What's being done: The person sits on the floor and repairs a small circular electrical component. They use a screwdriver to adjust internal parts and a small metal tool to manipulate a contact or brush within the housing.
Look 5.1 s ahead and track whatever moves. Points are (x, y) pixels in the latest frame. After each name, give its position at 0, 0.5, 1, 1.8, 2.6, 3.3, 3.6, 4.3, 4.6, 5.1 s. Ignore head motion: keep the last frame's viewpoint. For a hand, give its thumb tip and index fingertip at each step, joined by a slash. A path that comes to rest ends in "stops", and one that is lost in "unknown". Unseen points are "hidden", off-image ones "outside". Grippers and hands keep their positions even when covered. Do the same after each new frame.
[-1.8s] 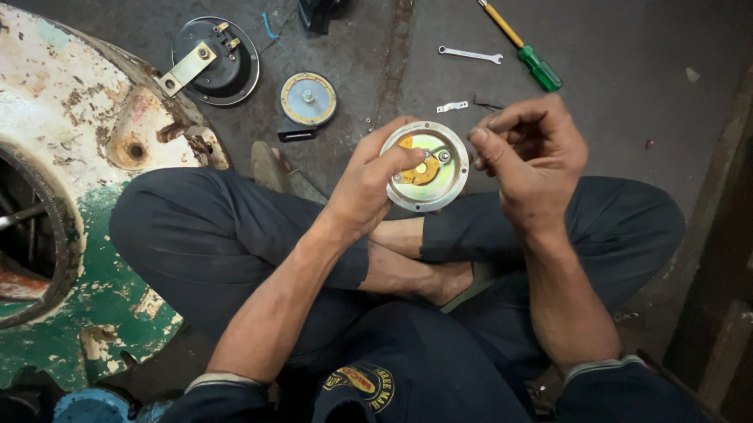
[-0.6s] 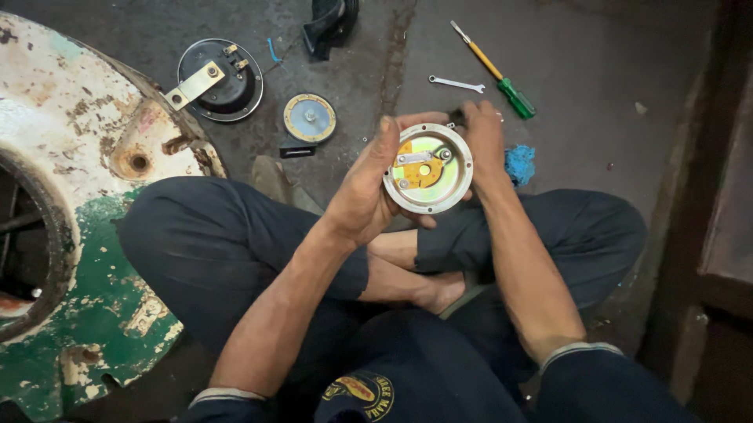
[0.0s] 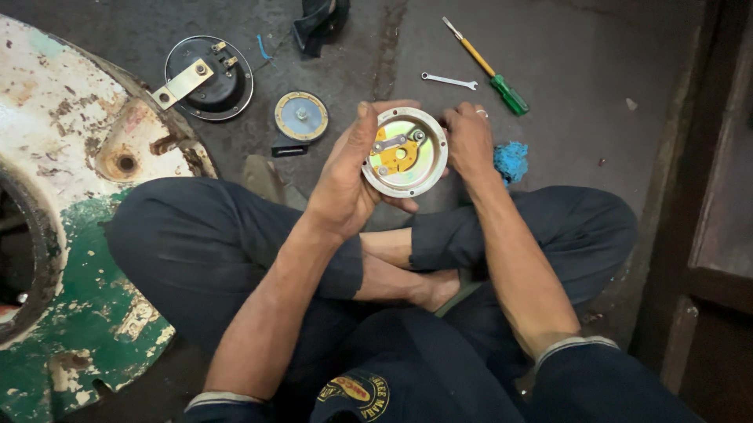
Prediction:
round silver horn housing: (404, 152) (400, 151) (396, 150) (410, 164) (413, 163) (414, 163) (414, 161) (416, 158) (416, 158) (414, 150)
small flat metal contact strip: hidden hidden (464, 118) (422, 150) (414, 147) (418, 144) (417, 137) (415, 140) (415, 141) (417, 132)
left hand: (357, 108)/(415, 108) (352, 105)/(415, 114) (362, 109)/(405, 110) (379, 103)/(427, 121) (400, 117)/(431, 126) (393, 112)/(433, 124) (393, 110)/(432, 121) (395, 112)/(433, 121) (394, 110)/(433, 120) (409, 138)/(430, 118)
right hand: (440, 129)/(443, 122) (449, 106)/(451, 100) (502, 125)/(488, 108) (451, 157)/(452, 143) (434, 151)/(441, 144) (451, 143)/(453, 135) (451, 141)/(451, 133) (441, 146)/(442, 139) (442, 146)/(444, 140) (439, 144)/(442, 134)

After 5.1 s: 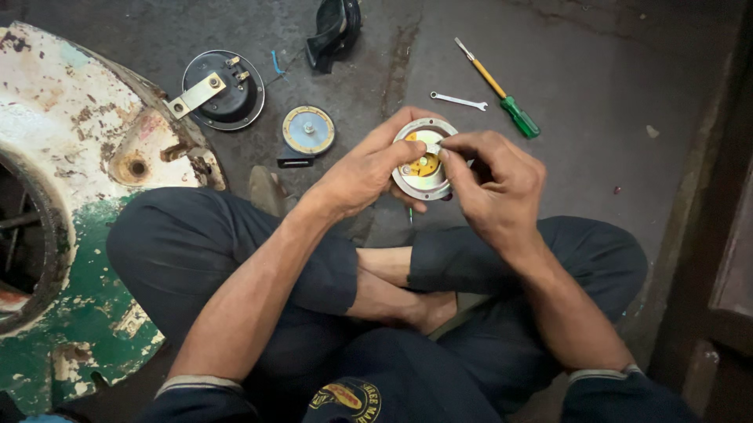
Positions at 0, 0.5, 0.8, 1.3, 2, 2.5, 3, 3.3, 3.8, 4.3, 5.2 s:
round silver horn housing: (426, 159) (419, 149) (421, 154) (420, 159) (417, 166) (416, 169) (421, 166) (424, 172) (426, 175) (425, 182) (420, 186)
small flat metal contact strip: (429, 143) (426, 139) (429, 142) (430, 148) (427, 154) (428, 157) (432, 155) (432, 158) (435, 163) (431, 173) (417, 176)
left hand: (421, 146)/(442, 129) (411, 135)/(431, 116) (415, 137)/(433, 119) (417, 143)/(435, 126) (419, 150)/(436, 132) (425, 159)/(436, 144) (426, 159)/(440, 121) (429, 165)/(435, 107) (427, 170)/(437, 107) (432, 180)/(445, 113) (438, 180)/(445, 121)
right hand: (449, 151)/(453, 142) (460, 154)/(466, 139) (451, 154)/(460, 134) (448, 155)/(455, 138) (443, 162)/(446, 148) (443, 162)/(448, 148) (453, 161)/(460, 130) (462, 159)/(456, 136) (463, 163)/(471, 141) (454, 172)/(467, 142) (448, 178)/(469, 161)

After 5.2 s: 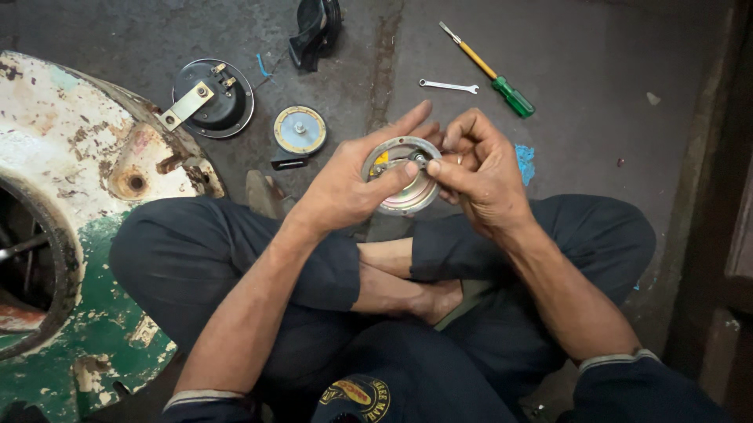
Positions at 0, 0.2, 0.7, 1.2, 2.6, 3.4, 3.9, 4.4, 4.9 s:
round silver horn housing: (402, 175) (404, 172) (403, 171) (404, 166) (424, 156) (399, 151) (369, 151) (379, 149) (373, 144)
small green screwdriver: (403, 205) (403, 205) (403, 205) (403, 205) (403, 205) (403, 205) (415, 192) (447, 115) (393, 95)
left hand: (419, 169)/(422, 105) (417, 164)/(419, 99) (414, 163)/(419, 99) (414, 154)/(427, 124) (430, 199)/(443, 145) (422, 156)/(406, 129) (363, 135)/(383, 129) (364, 127)/(382, 127) (363, 123)/(385, 124)
right hand: (432, 164)/(452, 145) (435, 161)/(451, 145) (439, 158)/(461, 131) (433, 156)/(456, 140) (447, 142)/(467, 142) (478, 130)/(452, 123) (406, 167)/(424, 144) (452, 120)/(470, 84) (422, 104)/(450, 49)

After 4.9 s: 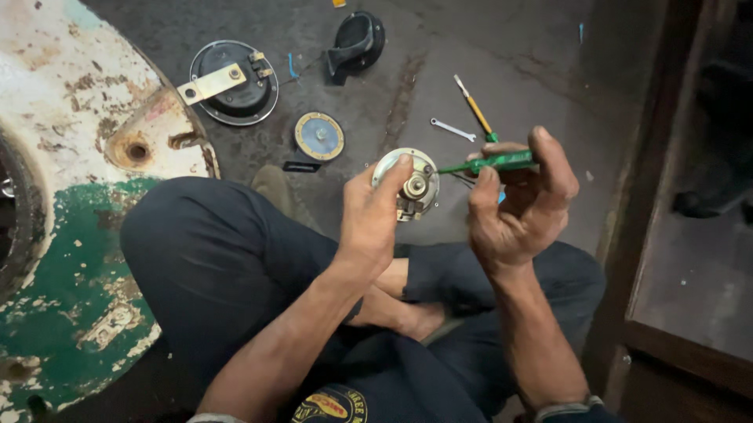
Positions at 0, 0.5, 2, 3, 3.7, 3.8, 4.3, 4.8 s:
small green screwdriver: (492, 162) (485, 161) (472, 172) (472, 173) (472, 172) (472, 173) (472, 170) (465, 174)
right hand: (484, 168)/(542, 137) (473, 160)/(533, 133) (462, 172)/(485, 133) (444, 170)/(471, 124) (448, 167)/(472, 131) (447, 166)/(473, 128) (464, 167)/(480, 128) (452, 174)/(468, 132)

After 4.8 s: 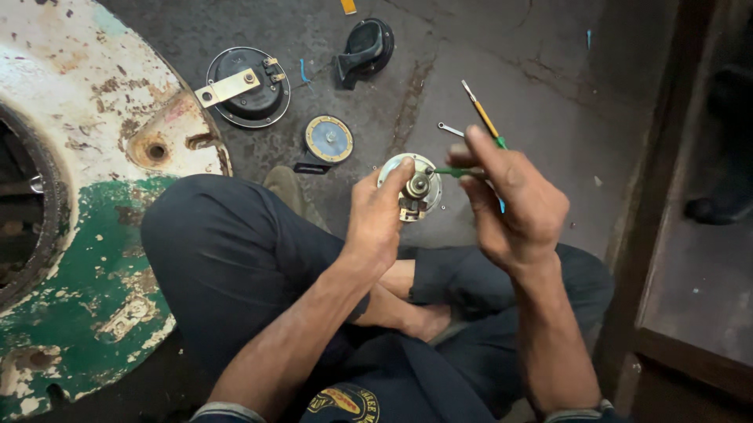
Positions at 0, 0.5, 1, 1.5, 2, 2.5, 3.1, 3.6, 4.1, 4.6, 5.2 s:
round silver horn housing: (409, 187) (416, 195) (412, 195) (410, 190) (416, 174) (465, 207) (454, 228) (437, 234) (429, 232) stops
small flat metal contact strip: hidden hidden hidden hidden hidden hidden hidden (436, 231) (425, 231) stops
small green screwdriver: (471, 172) (475, 172) (477, 174) (467, 170) (552, 171) (449, 257) hidden hidden (441, 283) (475, 239) (472, 241)
left hand: (407, 166)/(421, 172) (414, 172)/(428, 177) (409, 169)/(423, 174) (410, 168)/(423, 173) (429, 173)/(421, 170) (460, 223)/(468, 191) (452, 245)/(490, 209) (451, 246)/(443, 171) (408, 194)/(434, 192) (402, 200)/(427, 201) (402, 200)/(433, 209)
right hand: (459, 174)/(475, 133) (457, 169)/(477, 134) (456, 177)/(473, 135) (458, 177)/(478, 137) (551, 167)/(557, 140) (502, 210)/(442, 201) (483, 228)/(444, 203) (485, 227)/(439, 200) (469, 221)/(433, 200) (440, 242)/(440, 218) (435, 243)/(437, 223)

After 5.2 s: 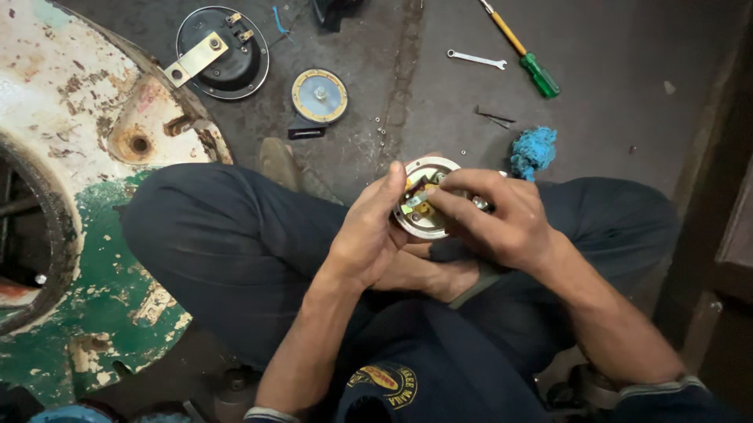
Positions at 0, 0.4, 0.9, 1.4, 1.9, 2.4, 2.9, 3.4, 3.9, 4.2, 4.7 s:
round silver horn housing: (428, 197) (430, 198) (428, 203) (428, 208) (427, 207) (426, 209) (428, 209) (429, 208) (429, 214) stops
small green screwdriver: (480, 203) (471, 201) (461, 198) (451, 195) (464, 188) (472, 173) (466, 190) (460, 186) (457, 169) stops
left hand: (393, 165)/(437, 165) (395, 167)/(433, 181) (396, 168)/(435, 184) (398, 168)/(436, 183) (396, 169)/(441, 186) (397, 168)/(442, 186) (394, 165)/(444, 186) (398, 166)/(446, 183) (400, 167)/(440, 193) (400, 166)/(437, 188) (405, 167)/(443, 193)
right hand: (438, 211)/(432, 190) (449, 212)/(429, 190) (442, 211)/(422, 191) (441, 211)/(420, 191) (431, 212)/(414, 188) (432, 208)/(418, 184) (441, 215)/(414, 189) (439, 211)/(411, 183) (431, 213)/(421, 184) (431, 212)/(419, 184) (432, 213)/(425, 188)

